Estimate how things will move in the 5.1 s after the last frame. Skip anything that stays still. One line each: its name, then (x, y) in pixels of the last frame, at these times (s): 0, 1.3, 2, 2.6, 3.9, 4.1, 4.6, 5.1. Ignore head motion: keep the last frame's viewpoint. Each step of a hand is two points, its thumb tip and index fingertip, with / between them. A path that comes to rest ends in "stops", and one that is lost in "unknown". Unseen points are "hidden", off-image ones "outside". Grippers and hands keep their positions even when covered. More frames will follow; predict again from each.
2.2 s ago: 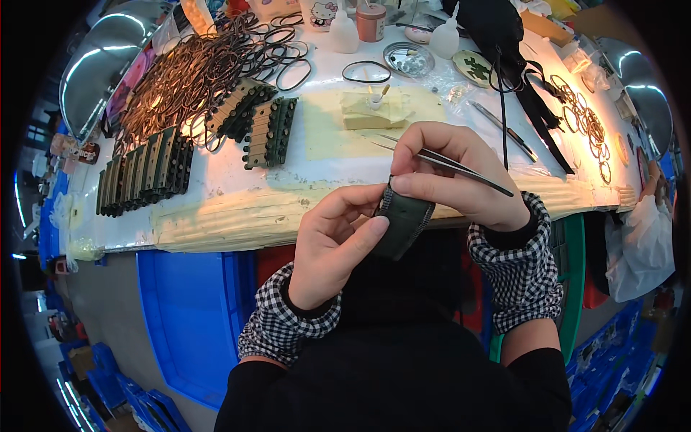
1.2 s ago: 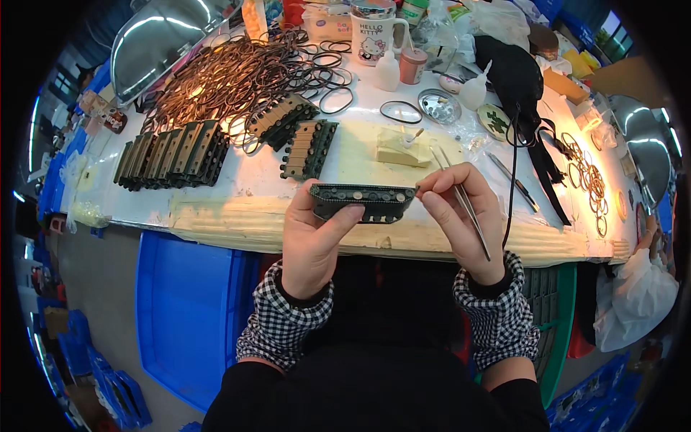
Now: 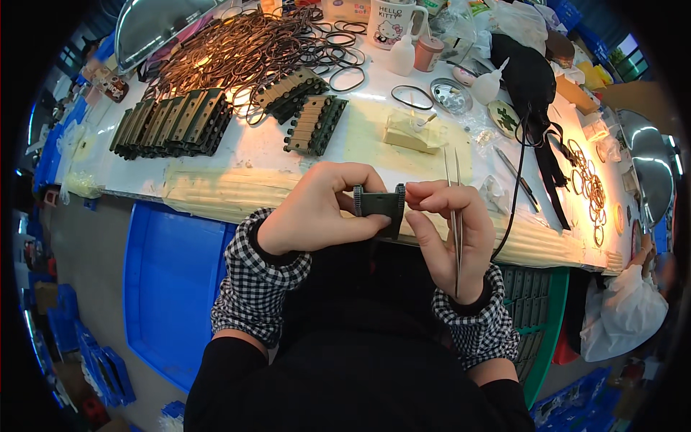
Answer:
dark green toy tank chassis with tracks: (380, 210) (399, 204) (199, 142) (152, 122) hidden hidden hidden hidden
camouflage toy tank chassis: hidden hidden hidden hidden (237, 161) (237, 169) (263, 172) (310, 191)
metal tweezers: (456, 221) (466, 189) (470, 239) (455, 235) hidden hidden hidden (601, 192)
left hand: (381, 224)/(378, 210) (375, 222)/(387, 177) (212, 148)/(199, 120) (163, 116)/(151, 113) (235, 162)/(238, 126) (218, 166)/(244, 142) (234, 156)/(268, 154) (298, 182)/(318, 154)
right hand: (408, 216)/(423, 201) (422, 183)/(441, 169) (411, 265)/(439, 252) (413, 248)/(435, 239) (597, 185)/(597, 189) (593, 180)/(596, 183) (585, 171)/(588, 169) (587, 169)/(577, 169)

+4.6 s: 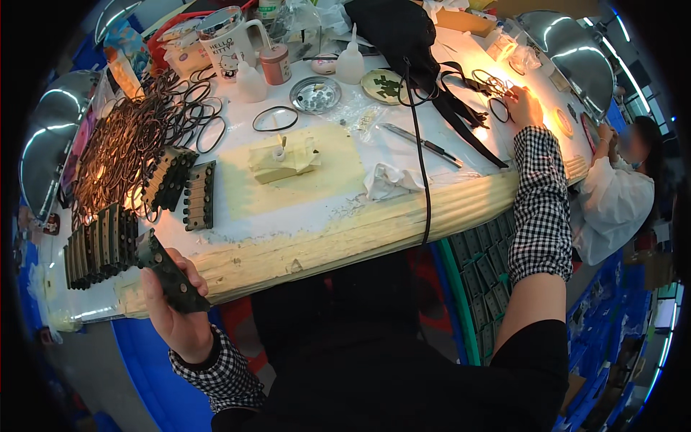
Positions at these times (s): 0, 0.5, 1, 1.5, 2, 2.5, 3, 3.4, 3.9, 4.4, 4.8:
camouflage toy tank chassis: (170, 273) (210, 272) (286, 280) (276, 295) (277, 281) (304, 296) (274, 277) (288, 262) (286, 264) (281, 269) (276, 265)
metal tweezers: hidden (526, 113) (404, 199) (391, 217) (378, 220) (376, 245) (413, 255) (377, 242) (356, 238) (340, 269) (339, 272)
black rubber track loop: hidden (484, 107) (331, 239) (327, 265) (317, 252) (317, 242) (332, 259) (296, 272) (295, 264) (281, 266) (275, 259)
left hand: (142, 273)/(166, 256) (194, 273)/(204, 233) (273, 279)/(305, 236) (251, 288)/(301, 251) (263, 280)/(288, 240) (295, 305)/(321, 266) (270, 275)/(284, 240) (295, 271)/(295, 239) (290, 267)/(290, 239) (282, 258)/(283, 237) (271, 250)/(276, 240)
right hand: (505, 94)/(508, 89) (499, 96)/(488, 101) (355, 218)/(343, 221) (337, 222)/(326, 228) (327, 243)/(322, 238) (326, 228)/(308, 213) (342, 242)/(334, 232) (317, 246)/(317, 237) (314, 243)/(315, 241) (304, 253)/(315, 250) (301, 255)/(302, 248)

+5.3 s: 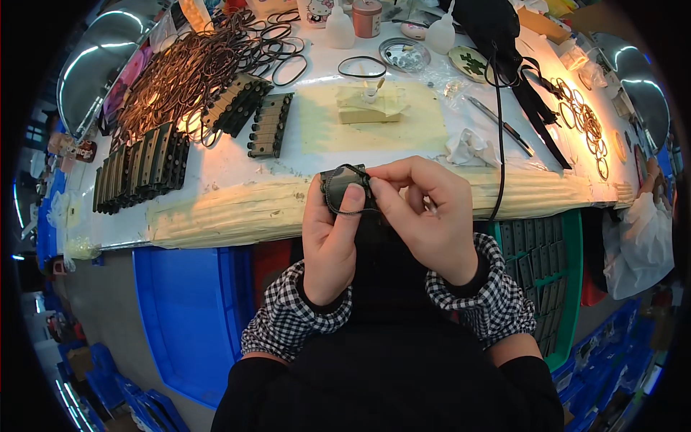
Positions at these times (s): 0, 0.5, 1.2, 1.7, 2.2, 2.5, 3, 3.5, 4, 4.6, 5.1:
camouflage toy tank chassis: (350, 201) (356, 209) (350, 201) (355, 210) (352, 210) (341, 212) (348, 214) (354, 215) (350, 208) stops
metal tweezers: (426, 203) (416, 204) (439, 200) (452, 197) (425, 199) (413, 216) (417, 209) (412, 200) (397, 215) (407, 240) (406, 238)
black rubber track loop: (348, 189) (365, 199) (369, 195) (365, 191) (355, 202) (344, 206) (341, 205) (347, 206) (349, 202) (338, 196) (348, 200)
left hand: (351, 189)/(356, 173) (363, 198)/(366, 179) (332, 184)/(348, 166) (336, 190)/(351, 173) (347, 203)/(359, 170) (323, 193)/(344, 182) (328, 189)/(345, 182) (344, 189)/(355, 188) (336, 183)/(356, 187) (329, 191)/(352, 183) (330, 190)/(351, 183)
right hand: (379, 190)/(377, 179) (389, 201)/(397, 196) (401, 190)/(401, 182) (398, 178)/(397, 179) (377, 184)/(380, 183) (368, 199)/(378, 193) (370, 200)/(375, 196) (372, 210)/(384, 205) (372, 207)/(381, 201) (373, 197)/(362, 183) (372, 199)/(361, 180)

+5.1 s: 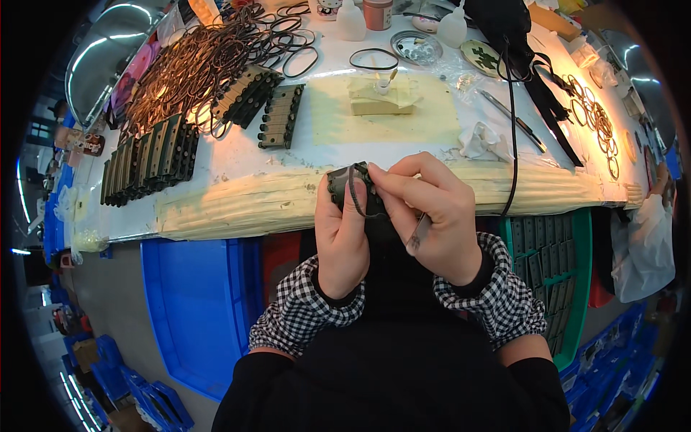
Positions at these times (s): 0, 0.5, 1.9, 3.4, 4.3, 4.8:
metal tweezers: (419, 231) (423, 219) (415, 228) (426, 228) (390, 256) (393, 255)
left hand: (342, 181)/(363, 174) (336, 182)/(361, 177) (339, 177)/(366, 171) (340, 185)/(360, 188) (342, 184)/(360, 189) (342, 182)/(360, 182)
right hand: (384, 191)/(374, 171) (386, 200)/(374, 182) (390, 204)/(378, 183) (384, 201)/(382, 190) (383, 206)/(375, 185) (384, 207)/(377, 184)

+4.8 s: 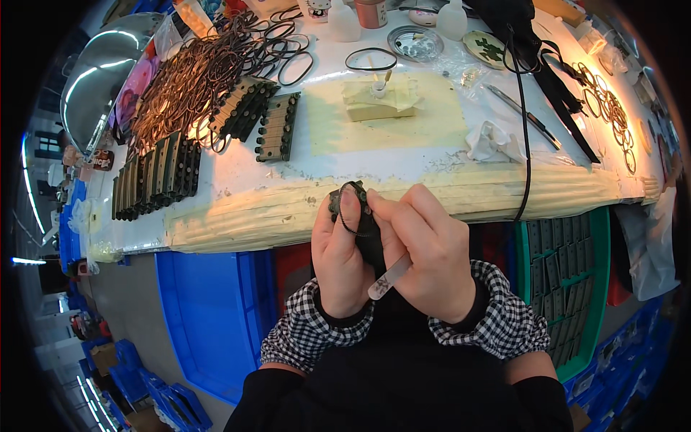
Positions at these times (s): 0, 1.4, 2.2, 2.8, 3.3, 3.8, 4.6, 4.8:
camouflage toy tank chassis: (358, 222) (357, 224) (362, 224) (360, 223) (365, 223) (377, 224) (375, 233) (380, 235)
metal tweezers: (395, 271) (405, 279) (436, 242) (410, 268) (458, 240) (466, 229) (454, 237) (455, 234)
black rubber track loop: (355, 208) (353, 213) (356, 215) (354, 210) (389, 217) (374, 233) (381, 243) (386, 243)
left hand: (340, 196)/(360, 194) (335, 192)/(361, 194) (337, 199)/(368, 197) (337, 196)/(365, 193) (387, 220)/(366, 205) (383, 217)/(368, 213) (378, 220)/(384, 207) (382, 226)/(389, 211)
right hand: (386, 220)/(376, 197) (387, 233)/(375, 205) (388, 218)/(382, 200) (384, 226)/(378, 204) (399, 231)/(410, 226) (410, 222)/(404, 232) (401, 231)/(413, 242) (403, 232)/(417, 243)

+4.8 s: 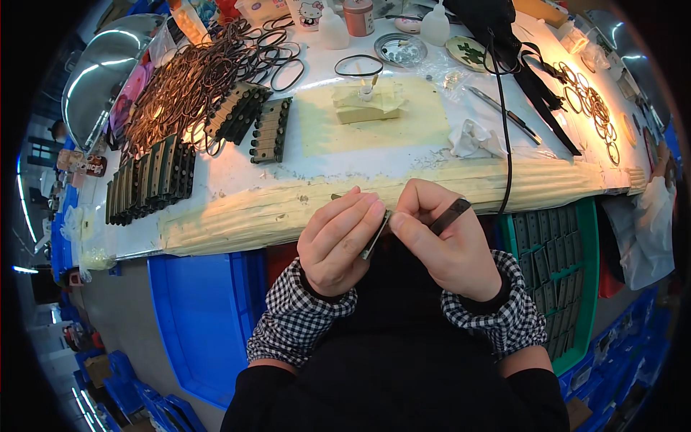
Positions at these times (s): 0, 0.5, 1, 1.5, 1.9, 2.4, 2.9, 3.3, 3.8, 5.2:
camouflage toy tank chassis: (369, 228) (342, 214) (348, 213) (349, 210) (352, 209) (350, 206) (349, 208) (351, 208) (356, 207) (348, 201)
metal tweezers: (441, 222) (431, 253) (422, 254) (411, 258) (404, 251) (406, 249) (389, 266) (411, 240) (418, 228) (404, 237)
black rubber track loop: (376, 234) (345, 220) (352, 216) (354, 218) (351, 213) (344, 210) (344, 207) (341, 203) (343, 197) (363, 206)
left hand: (371, 220)/(377, 204) (345, 217)/(357, 185) (337, 213)/(348, 188) (349, 207)/(356, 189) (350, 196)/(356, 186) (338, 192)/(349, 183) (329, 185)/(355, 187) (325, 180)/(353, 183) (327, 176)/(359, 180) (359, 197)/(351, 181)
right hand: (391, 222)/(405, 232) (385, 213)/(378, 194) (392, 210)/(386, 197) (382, 207)/(386, 198) (382, 206)/(384, 195) (382, 203)/(380, 192) (381, 214)/(382, 207) (378, 213)/(381, 203) (381, 204)/(378, 189) (381, 197)/(380, 180)

